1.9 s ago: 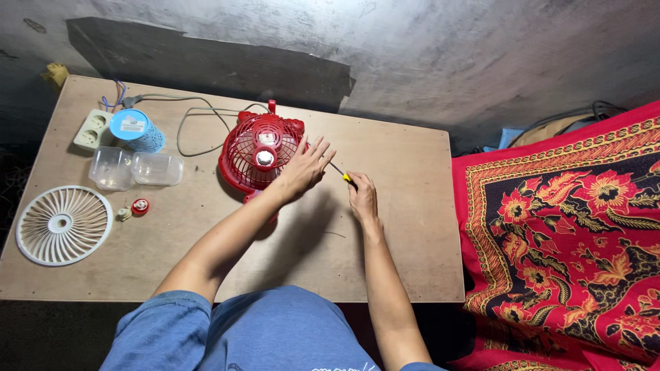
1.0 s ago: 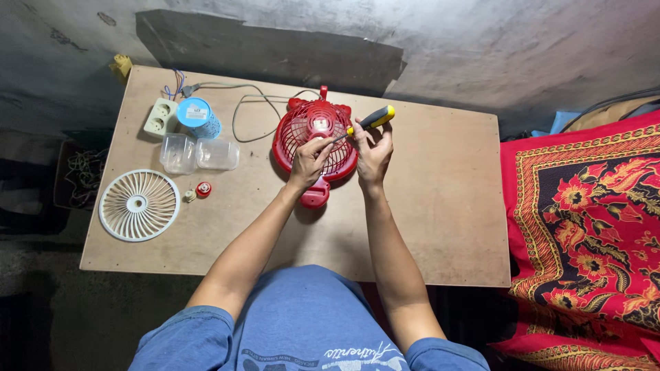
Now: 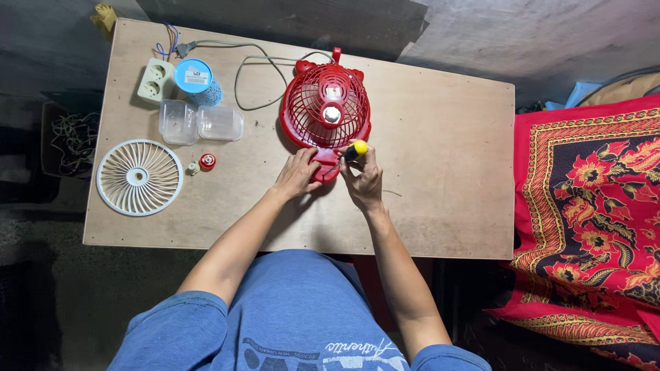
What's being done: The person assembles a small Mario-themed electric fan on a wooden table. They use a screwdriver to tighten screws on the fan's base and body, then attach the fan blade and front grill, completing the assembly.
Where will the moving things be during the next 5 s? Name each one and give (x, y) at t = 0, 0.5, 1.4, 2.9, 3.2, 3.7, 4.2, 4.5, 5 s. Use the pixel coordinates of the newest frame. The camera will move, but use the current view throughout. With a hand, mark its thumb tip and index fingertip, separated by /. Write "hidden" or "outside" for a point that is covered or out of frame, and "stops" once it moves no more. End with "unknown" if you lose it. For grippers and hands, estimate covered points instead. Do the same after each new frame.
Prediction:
yellow and black screwdriver: (352, 154) (332, 160) (337, 161) (340, 165) (343, 160) (338, 164) (341, 160) (342, 160) (335, 165)
left hand: (318, 186)/(317, 165) (318, 185)/(324, 168) (318, 186)/(328, 170) (337, 174)/(343, 158) (346, 166)/(339, 163) (335, 173)/(344, 158) (342, 167)/(340, 156) (348, 165)/(337, 152) (331, 167)/(347, 155)
right hand: (342, 158)/(351, 142) (323, 167)/(331, 149) (333, 165)/(342, 164) (335, 178)/(336, 144) (332, 159)/(352, 161) (343, 167)/(331, 161) (330, 161)/(343, 139) (332, 157)/(345, 151) (339, 169)/(327, 154)

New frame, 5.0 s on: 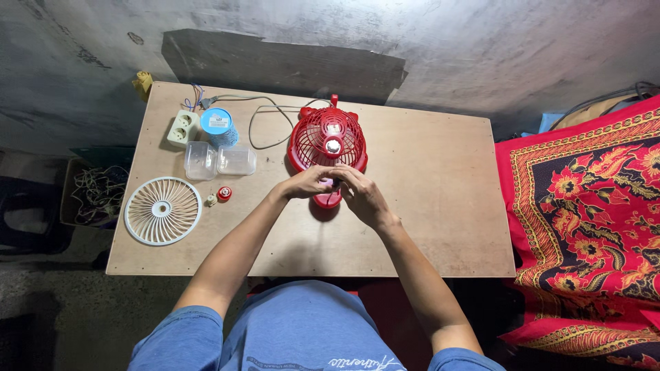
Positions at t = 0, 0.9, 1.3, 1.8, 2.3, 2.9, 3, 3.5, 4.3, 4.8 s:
left hand: (333, 188)/(347, 178) (336, 194)/(345, 179) (339, 189)/(340, 176) (337, 196)/(343, 169) (340, 188)/(338, 176) (335, 187)/(345, 175) (334, 187)/(343, 175) (338, 196)/(342, 158) (342, 185)/(335, 170) (331, 184)/(344, 172)
right hand: (341, 185)/(330, 172) (335, 182)/(330, 168) (330, 178)/(343, 167) (336, 182)/(331, 160) (330, 177)/(344, 167) (337, 183)/(332, 164) (337, 185)/(335, 162) (336, 178)/(336, 161) (333, 172)/(343, 165) (335, 181)/(330, 165)

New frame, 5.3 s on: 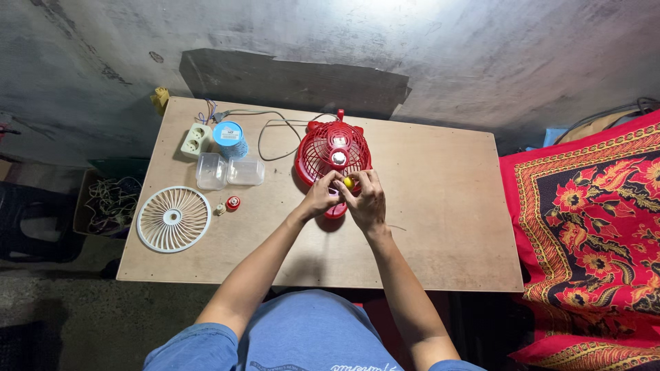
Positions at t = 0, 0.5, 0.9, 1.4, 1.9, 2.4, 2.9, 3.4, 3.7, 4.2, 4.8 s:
left hand: (348, 197)/(343, 182) (341, 198)/(351, 184) (345, 194)/(344, 186) (342, 198)/(351, 179) (342, 192)/(341, 186) (337, 198)/(347, 173) (341, 194)/(337, 186) (336, 197)/(346, 171) (331, 192)/(347, 182) (343, 198)/(339, 177) (345, 194)/(343, 185)

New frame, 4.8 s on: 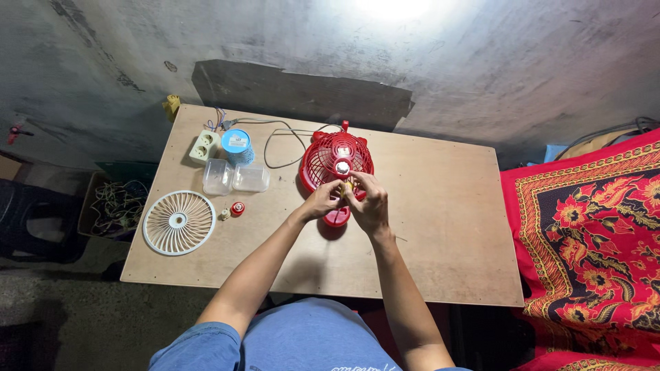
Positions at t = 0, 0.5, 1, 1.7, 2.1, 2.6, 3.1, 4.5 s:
left hand: (349, 202)/(347, 193) (348, 209)/(352, 180) (345, 203)/(348, 198) (341, 204)/(351, 198) (350, 206)/(344, 194) (343, 207)/(351, 191) (349, 211)/(347, 197) (342, 205)/(349, 200)
right hand: (346, 186)/(351, 172) (345, 192)/(345, 180) (341, 190)/(349, 176) (341, 197)/(340, 176) (339, 188)/(349, 184) (341, 198)/(338, 184) (340, 190)/(350, 186) (338, 199)/(338, 179)

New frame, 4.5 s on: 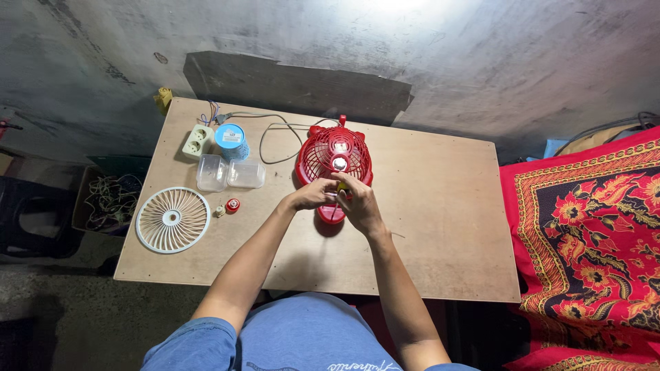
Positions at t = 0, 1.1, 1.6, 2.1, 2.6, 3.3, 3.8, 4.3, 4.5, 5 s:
left hand: (340, 200)/(347, 195) (340, 201)/(348, 195) (339, 199)/(341, 186) (338, 201)/(349, 196) (345, 202)/(342, 189) (343, 200)/(346, 194) (340, 201)/(349, 182) (342, 199)/(341, 187) (346, 200)/(342, 187) (332, 199)/(348, 186)

